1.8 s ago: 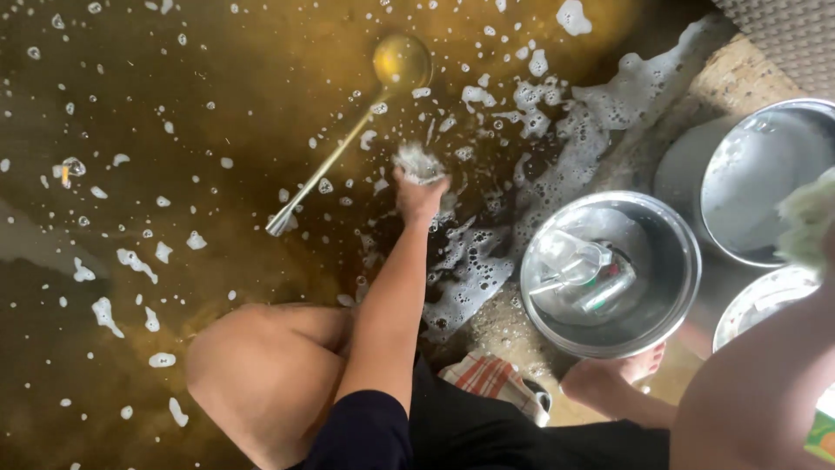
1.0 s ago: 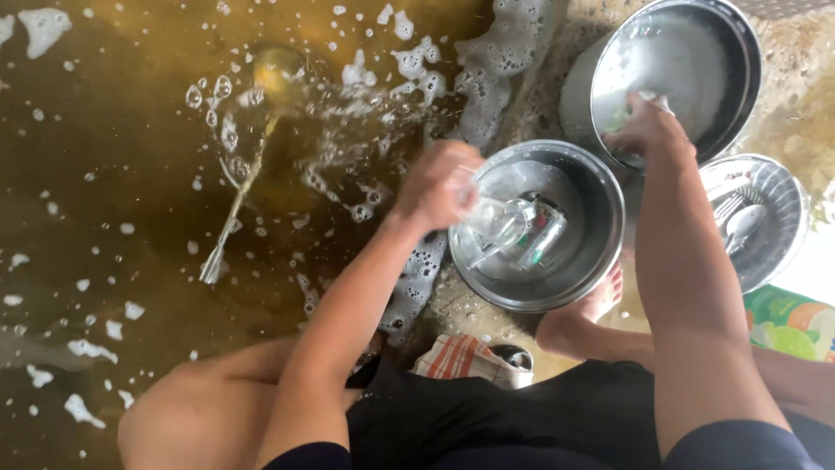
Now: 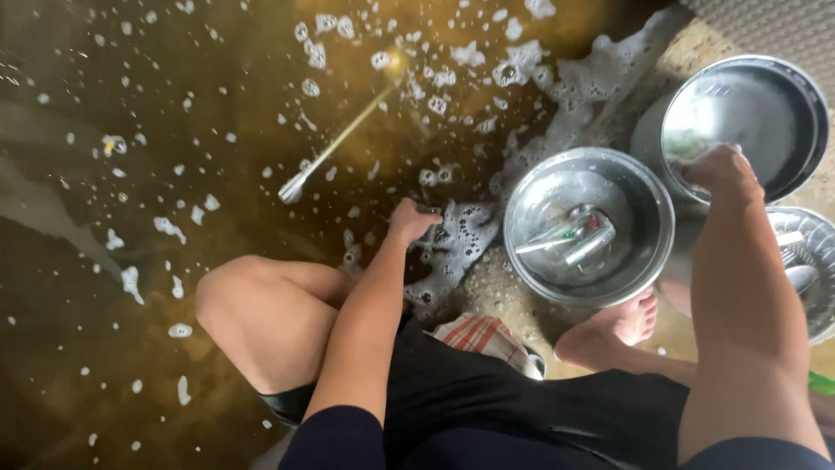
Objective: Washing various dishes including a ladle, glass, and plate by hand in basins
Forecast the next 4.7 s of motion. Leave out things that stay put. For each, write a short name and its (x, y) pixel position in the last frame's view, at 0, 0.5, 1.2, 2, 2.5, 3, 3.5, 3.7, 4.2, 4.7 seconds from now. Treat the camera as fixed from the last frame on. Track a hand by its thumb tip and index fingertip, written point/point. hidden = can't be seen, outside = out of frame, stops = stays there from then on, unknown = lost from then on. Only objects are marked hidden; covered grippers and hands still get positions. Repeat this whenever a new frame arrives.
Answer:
green dish scrubbing cloth: (688, 149) (682, 148) (603, 72) (463, 150) (487, 134) (501, 126) (527, 105) (469, 137) (500, 135) (517, 135)
clear plastic cup with handle: (478, 187) (426, 188) (445, 136) (441, 147) (456, 143) (450, 162) (431, 142) (434, 136) (436, 146) (436, 146)
left hand: (440, 214)/(415, 203) (435, 207)/(426, 203) (429, 122)/(436, 115) (432, 134)/(437, 125) (449, 131)/(448, 112) (454, 131)/(446, 98) (445, 139)/(424, 115) (433, 109)/(434, 105) (426, 113)/(430, 115) (468, 123)/(438, 129)
right hand: (668, 163)/(697, 166) (669, 171)/(677, 172) (617, 75)/(634, 54) (439, 181)/(437, 176) (485, 140)/(457, 131) (454, 157)/(465, 138) (505, 100)/(508, 61) (467, 121)/(453, 93) (479, 119)/(479, 93) (461, 128)/(477, 119)

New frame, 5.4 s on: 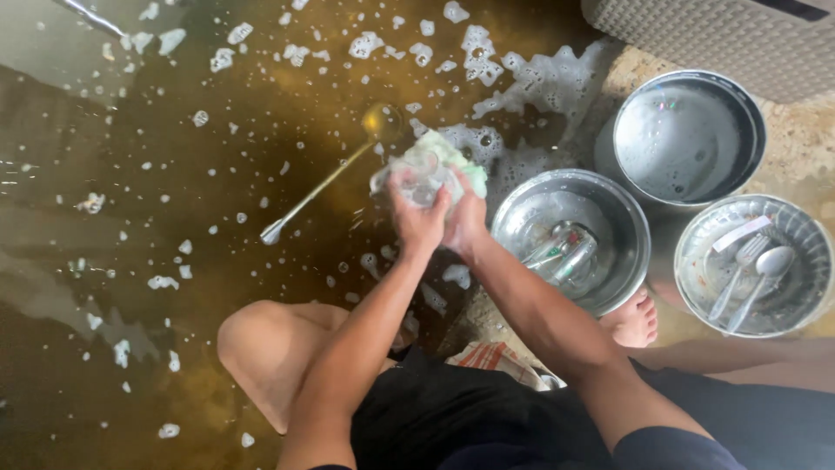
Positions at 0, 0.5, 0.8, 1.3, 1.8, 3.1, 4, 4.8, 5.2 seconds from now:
green dish scrubbing cloth: (454, 163) (459, 194) (662, 123) (691, 179) (667, 181) (648, 181) stops
clear plastic cup with handle: (417, 180) (399, 162) (374, 203) (359, 195) hidden hidden hidden hidden hidden
glass mug with green and red print: (570, 252) (570, 252) (570, 252) (570, 252) (570, 252) (450, 179) (432, 179) (476, 148) (467, 165)
left hand: (452, 188)/(414, 174) (429, 172)/(387, 160) (384, 191)/(372, 199) (372, 202)/(369, 207) (471, 172)/(472, 171) (443, 161)/(449, 177) (434, 166)/(433, 177) (456, 131)/(481, 145) (454, 140)/(466, 155)
right hand: (440, 175)/(432, 171) (447, 193)/(446, 196) (650, 113)/(654, 109) (652, 194)/(684, 211) (647, 179)/(706, 147) (478, 222)/(488, 246) (467, 267)/(474, 267) (496, 166)/(494, 167) (481, 193)/(492, 197)

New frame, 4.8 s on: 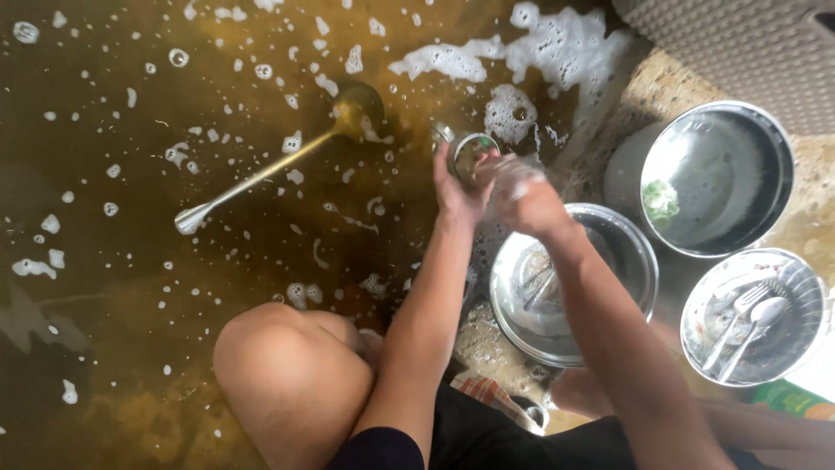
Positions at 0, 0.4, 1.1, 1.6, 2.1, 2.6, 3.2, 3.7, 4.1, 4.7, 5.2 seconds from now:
green dish scrubbing cloth: (660, 201) (660, 201) (660, 201) (660, 201) (660, 201) (660, 201) (660, 201) (660, 201) (660, 201) (660, 201) (639, 210)
glass mug with green and red print: (467, 154) (462, 187) (435, 240) (437, 252) (400, 317) (375, 70) (414, 239) (412, 252) (413, 240) (394, 141) (421, 220)
left hand: (446, 136)/(471, 149) (456, 172)/(462, 176) (423, 204)/(429, 205) (436, 215)/(446, 223) (417, 339)/(402, 301) (433, 39)/(373, 37) (438, 259)/(420, 236) (436, 267)/(410, 242) (439, 262)/(411, 238) (392, 114)/(405, 128) (399, 222)/(410, 208)
right hand: (494, 188)/(492, 186) (475, 217)/(486, 219) (461, 281)/(452, 274) (460, 254)/(435, 225) (419, 275)/(418, 303) (414, 39)/(406, 74) (408, 212)/(418, 210) (370, 247)/(403, 248) (393, 226)/(412, 224) (641, 173)/(653, 166) (622, 185)/(623, 180)

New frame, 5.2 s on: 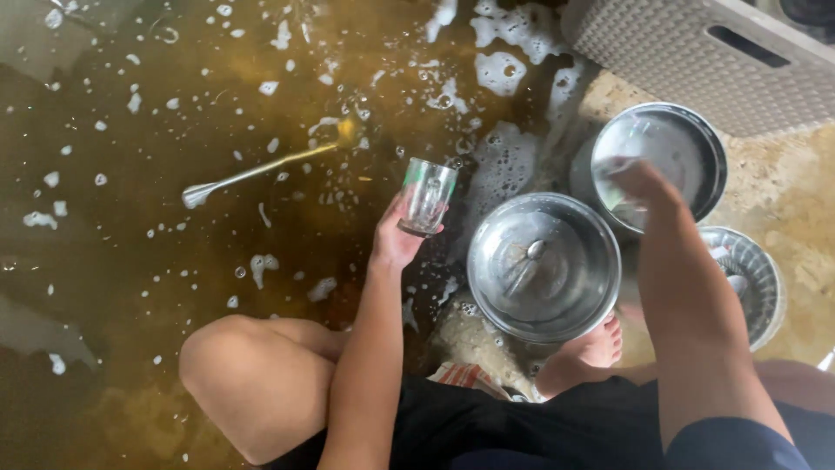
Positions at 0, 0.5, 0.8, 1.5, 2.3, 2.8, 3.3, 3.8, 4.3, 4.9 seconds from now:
green dish scrubbing cloth: (621, 193) (422, 168) (449, 220) (441, 235) (426, 217) (448, 199) (453, 183) (429, 210) (427, 209) (463, 171)
glass mug with green and red print: (425, 197) (436, 203) (437, 224) (442, 231) (421, 212) (421, 207) (434, 186) (435, 207) (435, 209) (392, 214)
left hand: (405, 196)/(416, 187) (408, 188)/(431, 185) (409, 194)/(430, 191) (426, 194)/(432, 208) (412, 193)/(410, 176) (404, 187)/(413, 166) (386, 171)/(412, 144) (419, 168)/(422, 178) (424, 192)/(428, 184) (382, 208)/(379, 207)
right hand: (609, 181)/(611, 179) (463, 205)/(470, 176) (454, 277)/(482, 240) (472, 277)/(470, 255) (434, 258)/(425, 242) (452, 248)/(461, 220) (479, 171)/(459, 174) (448, 253)/(435, 230) (449, 251)/(448, 241) (484, 176)/(464, 145)

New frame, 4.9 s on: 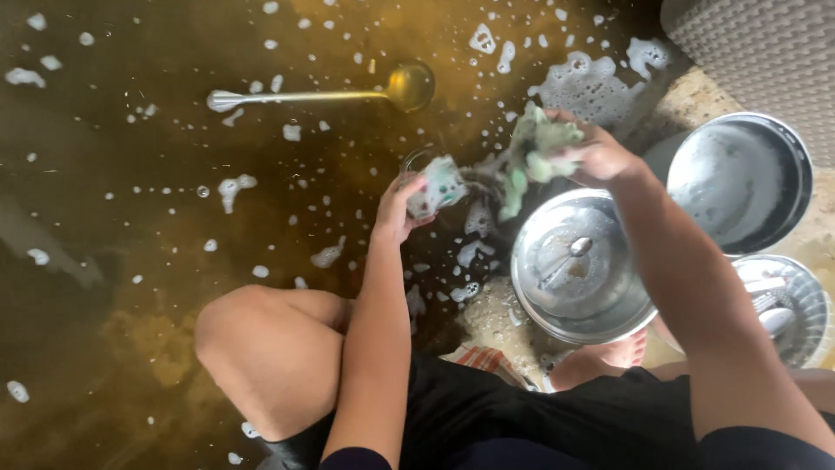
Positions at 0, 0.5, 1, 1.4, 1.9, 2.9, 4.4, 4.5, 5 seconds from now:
green dish scrubbing cloth: (535, 154) (512, 160) (513, 162) (549, 144) (627, 142) (684, 195) (505, 203) (517, 204) (495, 154)
glass mug with green and red print: (434, 185) (439, 219) (442, 225) (445, 200) (445, 148) (457, 169) (492, 201) (501, 212) (483, 170)
left hand: (426, 177)/(420, 176) (428, 206)/(421, 216) (426, 218)/(427, 228) (454, 209)/(431, 198) (444, 147)/(412, 134) (419, 163)/(463, 149) (485, 183)/(489, 185) (490, 195)/(492, 184) (449, 154)/(475, 163)
right hand: (544, 162)/(526, 126) (515, 182)/(509, 167) (509, 169)/(530, 158) (536, 152)/(533, 127) (620, 111)/(613, 120) (679, 203)/(686, 206) (496, 248)/(503, 216) (503, 246)/(512, 215) (492, 200)/(487, 181)

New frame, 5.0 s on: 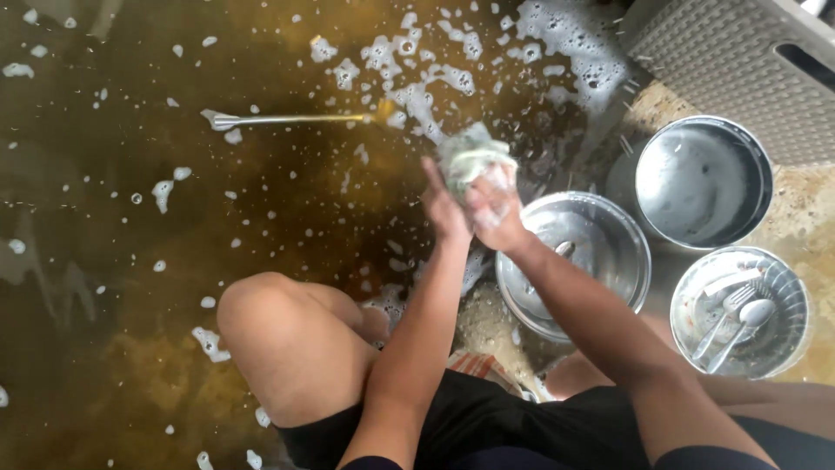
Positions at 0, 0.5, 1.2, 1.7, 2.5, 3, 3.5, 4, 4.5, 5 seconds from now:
green dish scrubbing cloth: (476, 159) (469, 139) (494, 154) (471, 192) (682, 213) (672, 192) (650, 201) (635, 200) (502, 161) (495, 173)
glass mug with green and red print: (465, 172) (462, 160) (467, 189) (435, 167) (421, 222) (409, 227) hidden hidden hidden hidden
small metal spoon: (562, 251) (562, 251) (562, 251) (562, 251) (562, 251) (562, 251) (563, 253) (536, 232) (502, 207) (459, 174)
left hand: (432, 158)/(457, 167) (445, 153)/(456, 175) (505, 166)/(466, 165) (452, 159)/(420, 156) (434, 211)/(410, 219) (427, 225)/(401, 229) (558, 264)/(546, 258) (537, 238)/(536, 230) (484, 184)/(493, 191) (471, 205)/(479, 204)
right hand: (476, 202)/(470, 185) (459, 187)/(455, 183) (488, 179)/(486, 168) (475, 197)/(481, 180) (701, 215)/(698, 194) (636, 202)/(666, 187) (647, 215)/(647, 191) (627, 214)/(636, 205) (505, 179)/(510, 136) (484, 164)/(481, 168)

